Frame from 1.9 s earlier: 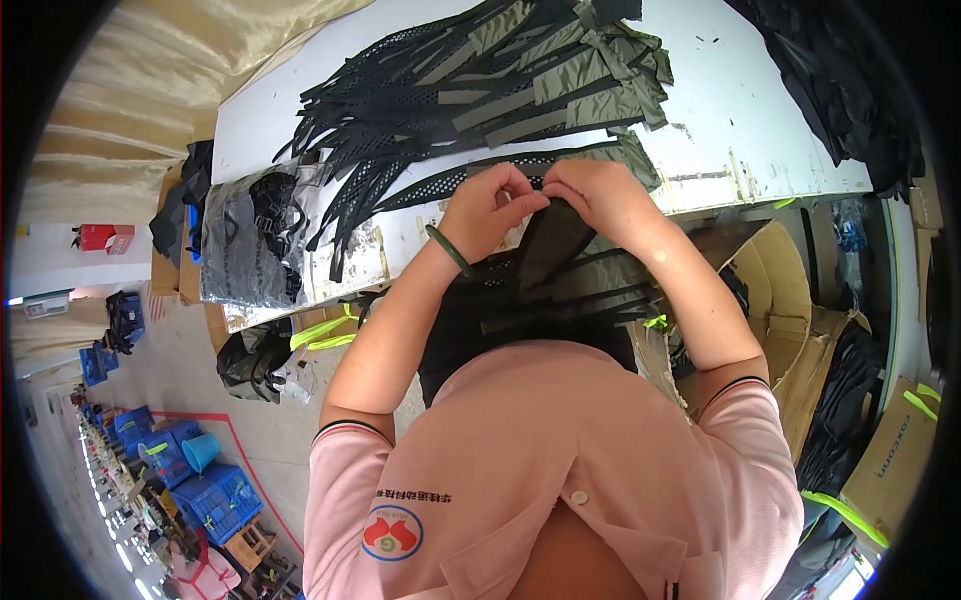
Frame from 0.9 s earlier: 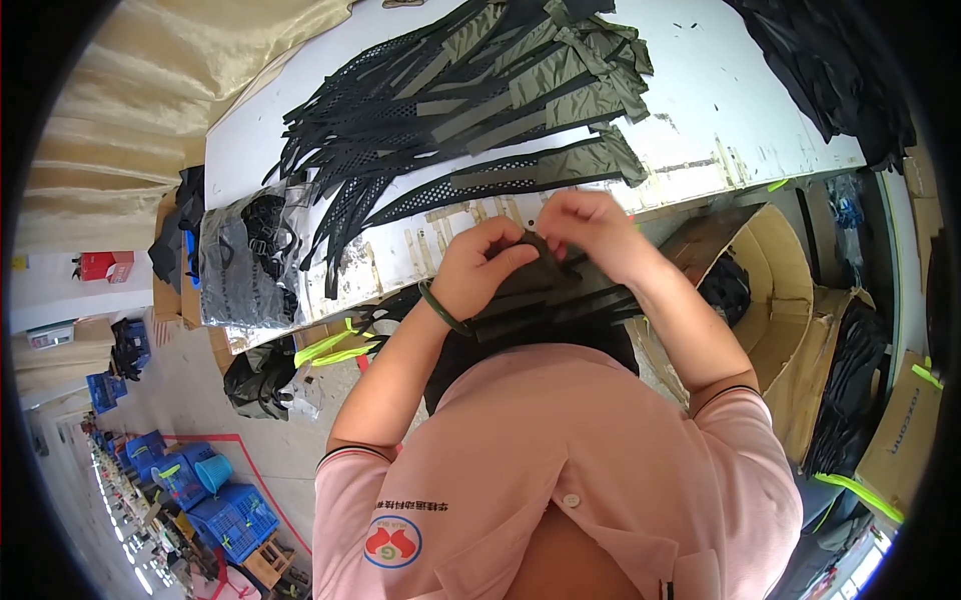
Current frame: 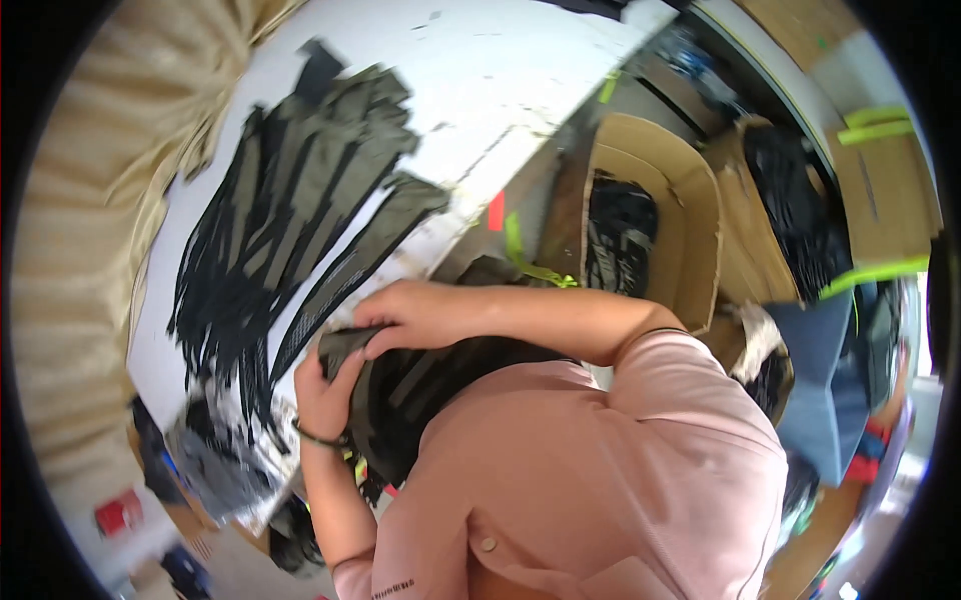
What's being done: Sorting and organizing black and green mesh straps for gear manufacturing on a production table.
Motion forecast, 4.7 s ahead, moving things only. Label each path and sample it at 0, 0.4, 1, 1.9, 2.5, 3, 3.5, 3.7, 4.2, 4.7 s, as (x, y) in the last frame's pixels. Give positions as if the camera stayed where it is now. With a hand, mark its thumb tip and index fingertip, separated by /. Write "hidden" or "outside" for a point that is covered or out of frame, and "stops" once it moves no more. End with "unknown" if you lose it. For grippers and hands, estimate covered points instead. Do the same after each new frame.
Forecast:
olive and black mesh strap: (365, 412) (403, 334) (415, 327) hidden hidden hidden hidden hidden hidden hidden
olive and black mesh strap: (345, 274) (345, 274) (341, 268) (336, 338) (335, 345) (329, 381) (396, 336) (431, 351) hidden hidden
olive and black mesh strap: hidden hidden hidden hidden hidden hidden (318, 247) (318, 247) (319, 257) (401, 361)
left hand: (361, 356)/(357, 338) (354, 445)/(343, 440) (357, 362)/(353, 354) (415, 308)/(406, 310) (387, 272)/(383, 264) (383, 309)/(367, 290) (385, 376)/(371, 360) (398, 439)/(381, 431) (376, 310)/(354, 285) (433, 229)/(418, 223)
right hand: (376, 356)/(377, 335) (472, 252)/(488, 252) (417, 183)/(417, 174) (420, 245)/(431, 243) (410, 267)/(392, 257) (406, 239)/(399, 230) (488, 203)/(497, 197) (536, 235)/(540, 218) (408, 148)/(403, 125) (434, 230)/(420, 207)

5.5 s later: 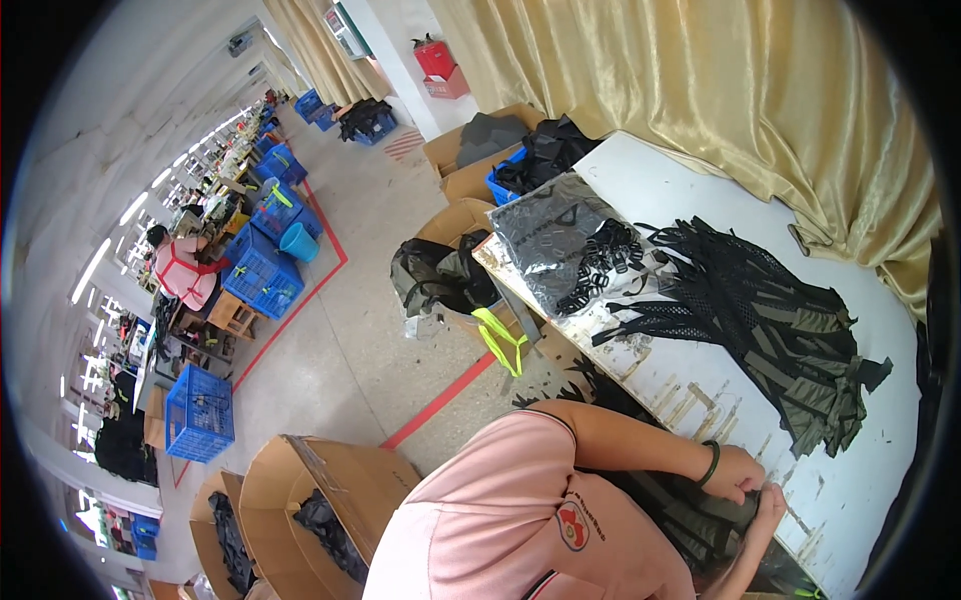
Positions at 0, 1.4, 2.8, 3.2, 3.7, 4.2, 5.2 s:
olive and black mesh strap: (661, 477) (687, 465) (694, 468) hidden hidden hidden hidden
olive and black mesh strap: hidden (773, 368) (766, 391) (687, 426) (675, 436) (699, 464) (645, 471)
left hand: (739, 507)/(740, 492) (736, 470)/(725, 473) (743, 425)/(753, 409) (734, 469)/(735, 458) (721, 481)/(720, 474) (742, 461)/(749, 468) (584, 450)/(579, 432)
right hand: (769, 487)/(761, 498) (745, 495)/(751, 488) (809, 413)/(814, 407) (756, 468)/(760, 465) (740, 474)/(732, 476) (731, 492)/(730, 485) (742, 527)/(747, 535)

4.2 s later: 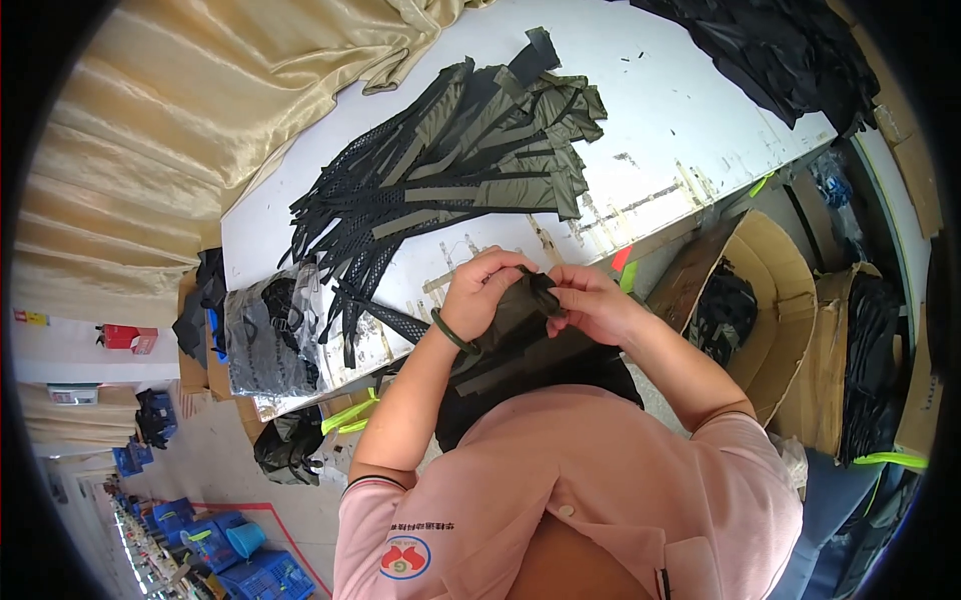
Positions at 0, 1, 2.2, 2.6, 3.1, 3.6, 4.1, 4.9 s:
olive and black mesh strap: (488, 337) (513, 357) hidden hidden hidden hidden hidden hidden
olive and black mesh strap: (438, 193) (438, 193) (447, 307) (451, 305) (482, 325) (485, 342) (518, 350) hidden
olive and black mesh strap: (408, 223) (408, 223) (408, 223) (408, 223) (408, 223) (408, 223) (408, 223) (440, 288)
left hand: (520, 278)/(533, 272) (452, 420)/(434, 416) (558, 265)/(541, 260) (559, 294)/(548, 286) (528, 260)/(537, 250) (534, 272)/(534, 270) (527, 367)/(510, 358) (544, 229)/(529, 224)
right hand: (555, 298)/(546, 295) (626, 274)/(641, 270) (575, 251)/(562, 237) (578, 255)/(580, 260) (569, 294)/(548, 286) (593, 240)/(591, 228) (576, 235)/(587, 224) (543, 234)/(542, 208)

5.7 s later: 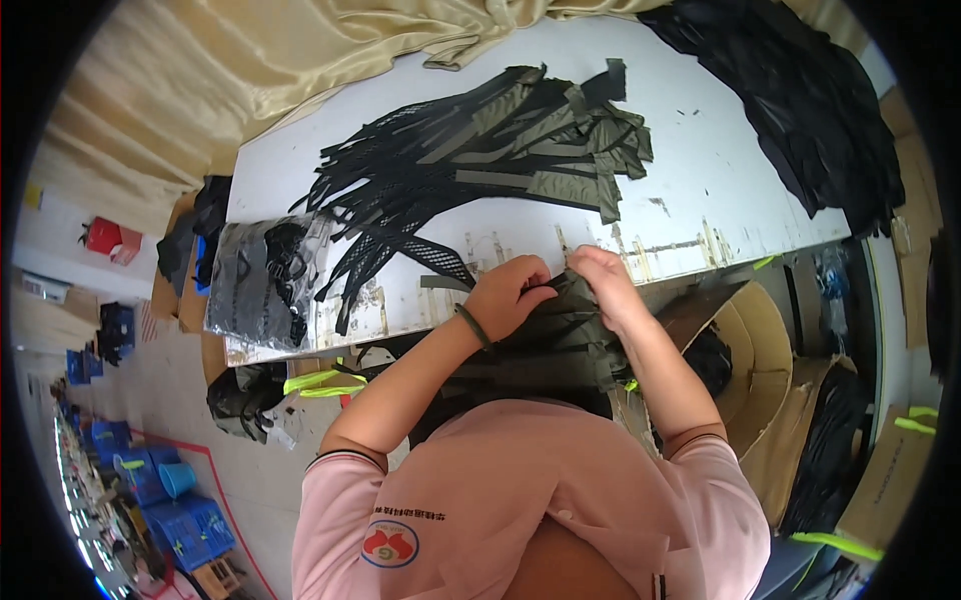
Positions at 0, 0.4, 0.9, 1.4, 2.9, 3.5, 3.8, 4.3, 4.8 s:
olive and black mesh strap: (458, 282) (467, 282) (478, 290) (524, 359) hidden hidden hidden hidden hidden
olive and black mesh strap: (493, 178) (493, 178) (493, 178) (493, 178) (469, 308) (438, 323) (482, 340) (492, 327) (512, 356)
left hand: (557, 295)/(544, 289) (538, 281)/(553, 274) (556, 289)/(552, 283) (465, 388)/(447, 373) (586, 296)/(575, 284) (577, 261)/(583, 255) (582, 290)/(585, 263) (561, 307)/(558, 294) (465, 411)/(441, 394)
right hand: (572, 263)/(569, 273) (577, 312)/(555, 293) (609, 258)/(607, 248) (635, 350)/(644, 350) (601, 258)/(607, 266) (600, 298)/(577, 274) (611, 276)/(616, 274) (599, 274)/(600, 274) (644, 288)/(652, 284)

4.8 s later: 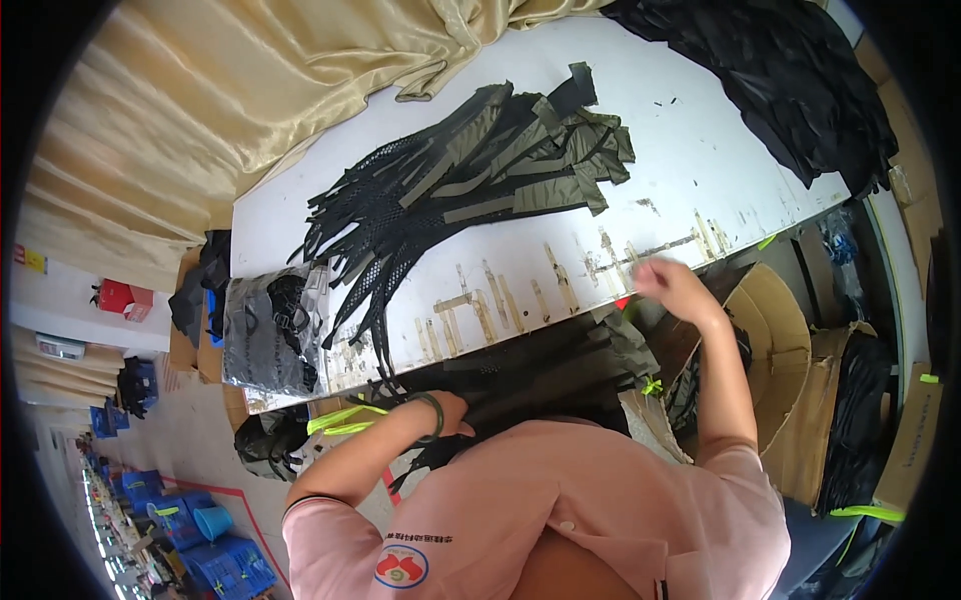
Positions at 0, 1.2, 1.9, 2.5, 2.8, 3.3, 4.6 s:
olive and black mesh strap: (480, 208) (486, 286) (478, 298) (469, 307) (483, 300) (463, 364) (533, 388)
left hand: (477, 434)/(452, 421) (588, 305)/(577, 291) (583, 293)/(577, 284) (575, 272)/(582, 268) (590, 294)/(596, 281) (551, 295)/(542, 301) (480, 428)/(470, 420)
right hand: (637, 290)/(646, 284) (593, 264)/(602, 266) (599, 296)/(578, 273) (603, 297)/(578, 288) (610, 281)/(602, 267) (567, 294)/(566, 270) (648, 373)/(645, 357)

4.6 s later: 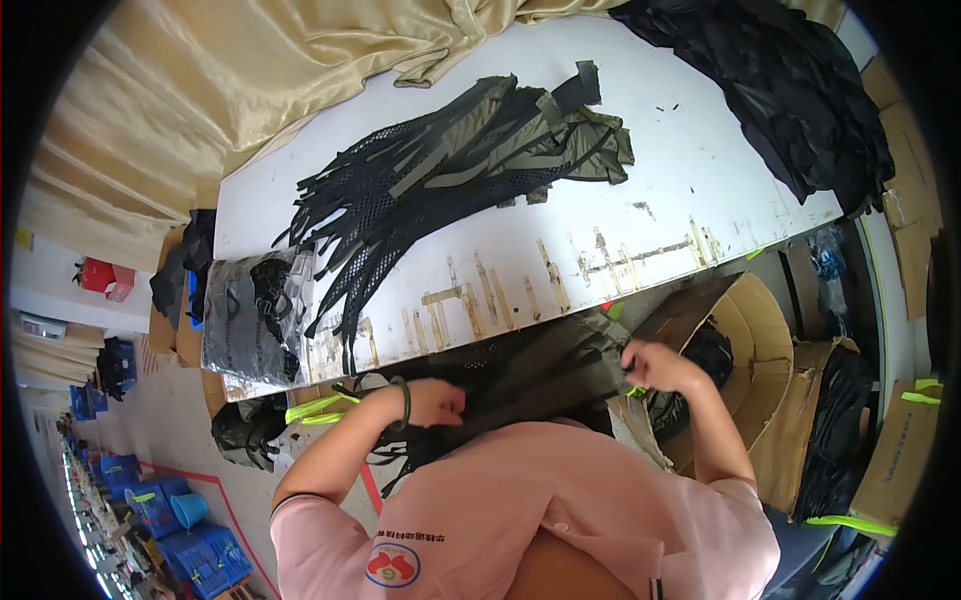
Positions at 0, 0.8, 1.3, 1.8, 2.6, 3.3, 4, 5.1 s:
olive and black mesh strap: hidden (493, 275) (491, 311) (451, 341) (479, 353) (488, 350) (516, 389) hidden
olive and black mesh strap: hidden hidden (463, 180) (463, 180) (463, 180) (463, 180) (463, 180) (450, 271)
left hand: (464, 426)/(452, 418) (486, 288)/(480, 271) (539, 286)/(528, 275) (555, 306)/(546, 297) (539, 294)/(546, 286) (548, 293)/(546, 284) (449, 426)/(428, 410) (570, 272)/(566, 266)
right hand: (634, 377)/(631, 361) (524, 273)/(517, 264) (595, 272)/(601, 252) (571, 296)/(573, 288) (572, 304)/(555, 298) (573, 301)/(569, 293) (660, 348)/(663, 347) (575, 283)/(578, 255)

